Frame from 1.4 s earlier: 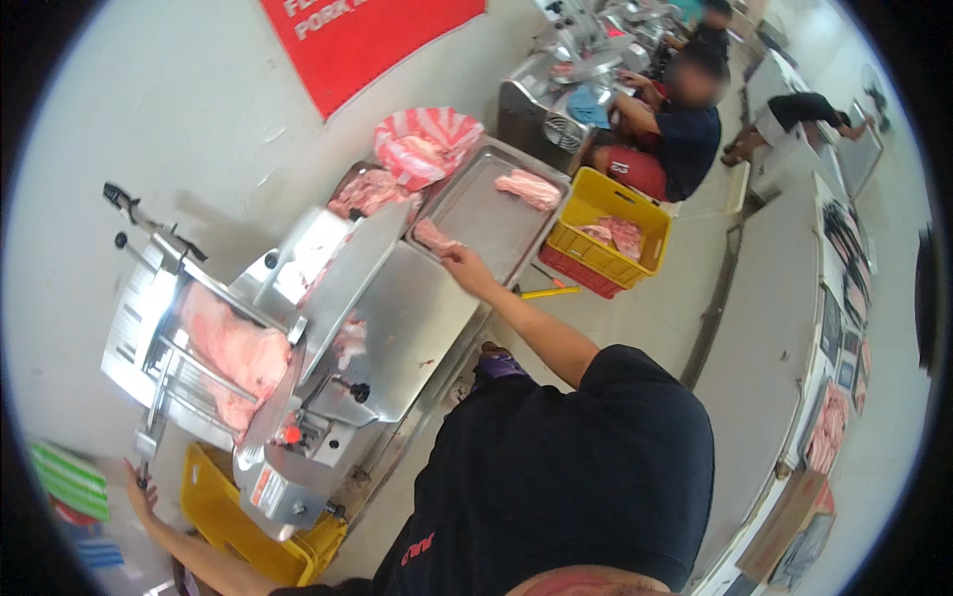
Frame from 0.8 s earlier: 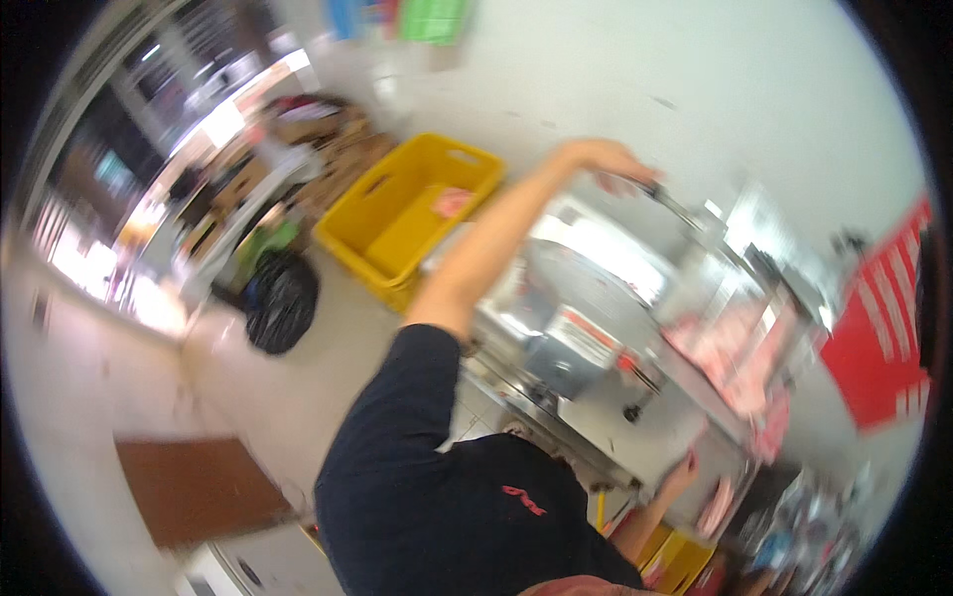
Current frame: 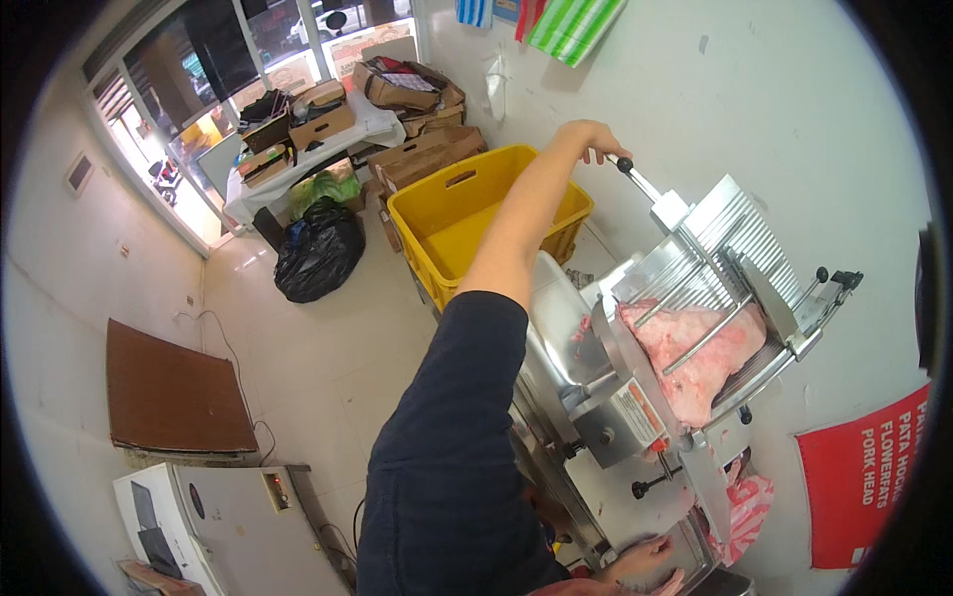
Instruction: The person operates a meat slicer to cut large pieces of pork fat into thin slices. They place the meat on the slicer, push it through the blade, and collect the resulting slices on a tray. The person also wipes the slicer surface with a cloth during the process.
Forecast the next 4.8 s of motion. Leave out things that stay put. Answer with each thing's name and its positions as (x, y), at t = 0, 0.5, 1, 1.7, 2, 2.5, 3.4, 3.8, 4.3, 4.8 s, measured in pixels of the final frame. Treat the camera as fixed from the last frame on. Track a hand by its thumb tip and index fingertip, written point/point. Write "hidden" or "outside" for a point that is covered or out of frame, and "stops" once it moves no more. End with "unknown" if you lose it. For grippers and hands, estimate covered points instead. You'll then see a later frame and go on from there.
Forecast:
metal slicer carriage with handle: (722, 283) (763, 390) (734, 317) (773, 415) (751, 362) (712, 299) (728, 330) (719, 298) (781, 430) (724, 344)
large chunk of pork fat: (697, 352) (738, 449) (708, 377) (747, 463) (732, 415) (667, 352) (687, 380) (672, 350) (731, 454) (699, 395)
left hand: (634, 162)/(613, 161) (715, 269)/(692, 265) (644, 181)/(637, 179) (737, 307)/(720, 299) (695, 240)/(681, 235) (616, 161)/(603, 166) (662, 185)/(644, 189) (637, 132)/(632, 144) (784, 290)/(787, 273) (667, 198)/(642, 202)

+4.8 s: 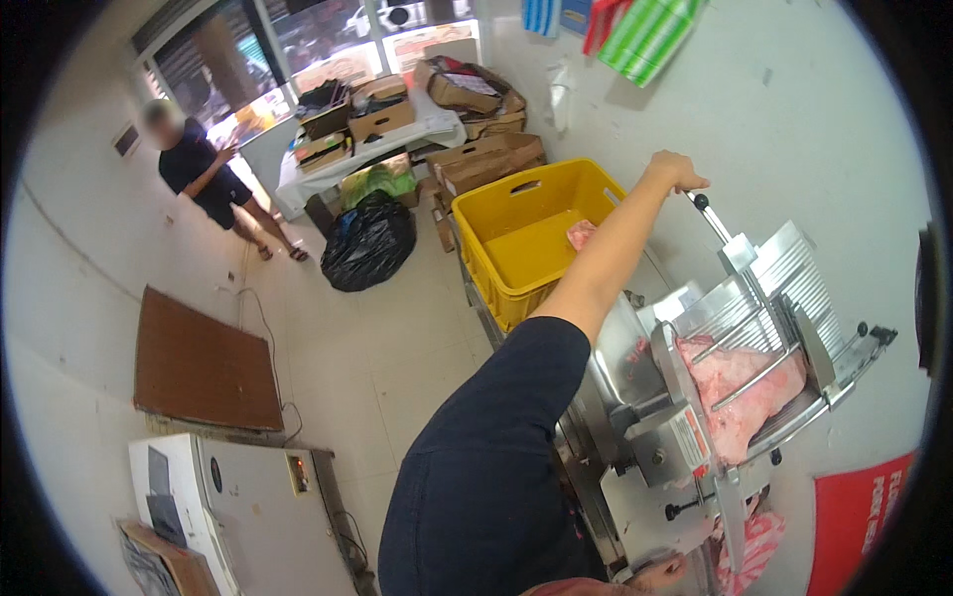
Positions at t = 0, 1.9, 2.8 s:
metal slicer carriage with handle: (764, 328) (810, 401) (751, 270)
large chunk of pork fat: (737, 390) (761, 443) (696, 316)
left hand: (705, 181)/(681, 186) (781, 256)/(755, 270) (653, 135)/(645, 143)
right hand: (684, 549)/(687, 548) (672, 528)/(678, 520) (669, 521)/(679, 511)

